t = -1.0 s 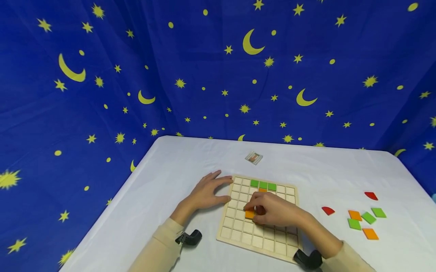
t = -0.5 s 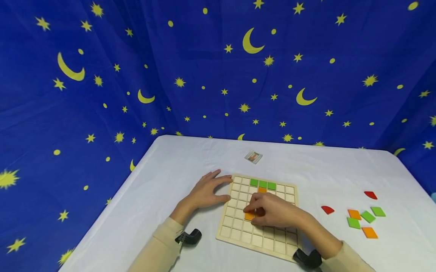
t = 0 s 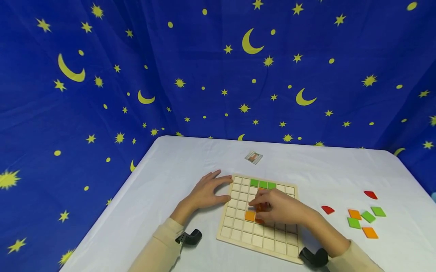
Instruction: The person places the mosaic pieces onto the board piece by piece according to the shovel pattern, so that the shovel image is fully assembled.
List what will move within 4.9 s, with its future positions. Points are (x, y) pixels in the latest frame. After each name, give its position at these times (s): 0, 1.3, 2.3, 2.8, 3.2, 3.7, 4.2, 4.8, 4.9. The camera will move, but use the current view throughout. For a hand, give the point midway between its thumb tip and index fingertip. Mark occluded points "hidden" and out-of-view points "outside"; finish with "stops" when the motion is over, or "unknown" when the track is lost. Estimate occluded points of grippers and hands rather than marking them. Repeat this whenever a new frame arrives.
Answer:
orange square tile: (354, 215) (354, 215) (354, 215) (354, 215) (352, 212) (351, 209) (350, 210) (345, 206) (344, 205)
right hand: (250, 212) (303, 208) (344, 214) (341, 211) (339, 209) (346, 210) (347, 209) (341, 207) (339, 208)

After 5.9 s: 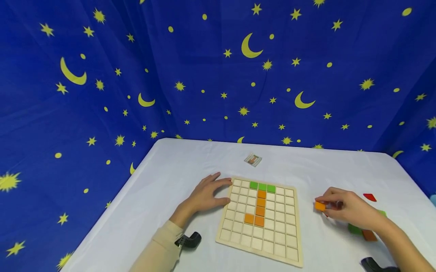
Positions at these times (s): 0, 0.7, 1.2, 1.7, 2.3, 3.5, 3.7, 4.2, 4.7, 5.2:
orange square tile: (320, 206) (303, 206) (292, 210) (281, 210) (271, 221) stops
right hand: (318, 208) (301, 209) (291, 211) (279, 211) (268, 222) (267, 224) (266, 224) (268, 221) (283, 218) (301, 217)

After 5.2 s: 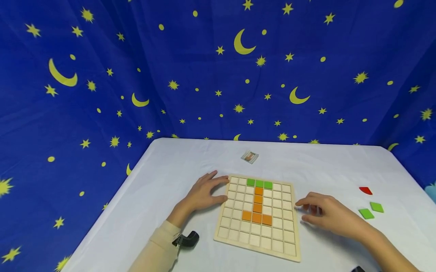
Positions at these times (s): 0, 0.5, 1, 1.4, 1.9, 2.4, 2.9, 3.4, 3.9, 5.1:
orange square tile: (365, 228) (365, 228) (365, 228) (365, 228) (364, 227) (362, 221) (361, 218) (354, 214) (341, 209) (303, 194)
right hand: (297, 213) (317, 213) (335, 209) (346, 211) (359, 223) (359, 222) (359, 221) (350, 217) (335, 209) (300, 197)

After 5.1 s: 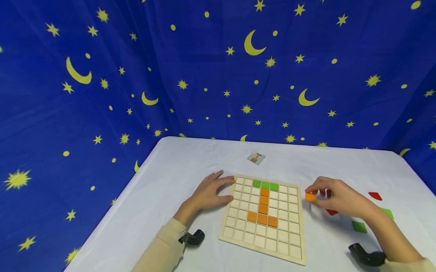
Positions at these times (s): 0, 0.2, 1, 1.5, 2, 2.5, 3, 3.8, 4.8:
orange square tile: (311, 196) (306, 195) (293, 202) (278, 214) (268, 221) (263, 228) stops
right hand: (307, 200) (304, 198) (288, 204) (274, 215) (263, 224) (258, 230) (257, 232) (265, 225) (318, 217)

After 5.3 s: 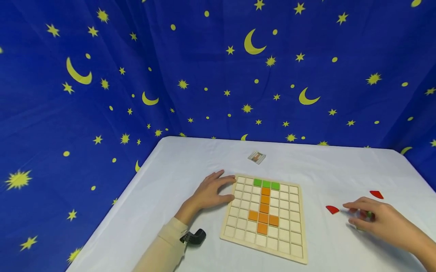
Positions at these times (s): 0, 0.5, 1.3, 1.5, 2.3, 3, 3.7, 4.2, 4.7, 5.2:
green square tile: hidden (361, 225) (345, 221) (338, 221) (313, 213) (293, 211) (269, 209) (256, 216) (252, 223) (251, 226)
right hand: (343, 216) (357, 227) (339, 223) (334, 222) (309, 215) (288, 212) (265, 211) (252, 217) (247, 224) (247, 228)

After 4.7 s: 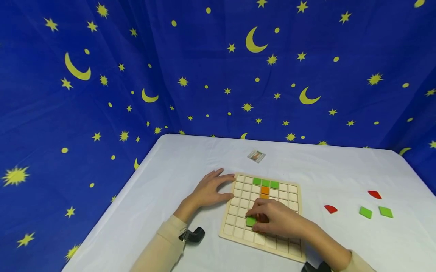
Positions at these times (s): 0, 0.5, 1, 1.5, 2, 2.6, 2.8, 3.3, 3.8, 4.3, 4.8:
right hand: (246, 223) (246, 227) (250, 224) (276, 213) (303, 208) (326, 202) (334, 200) (348, 202) (355, 213) (361, 214) (355, 213)

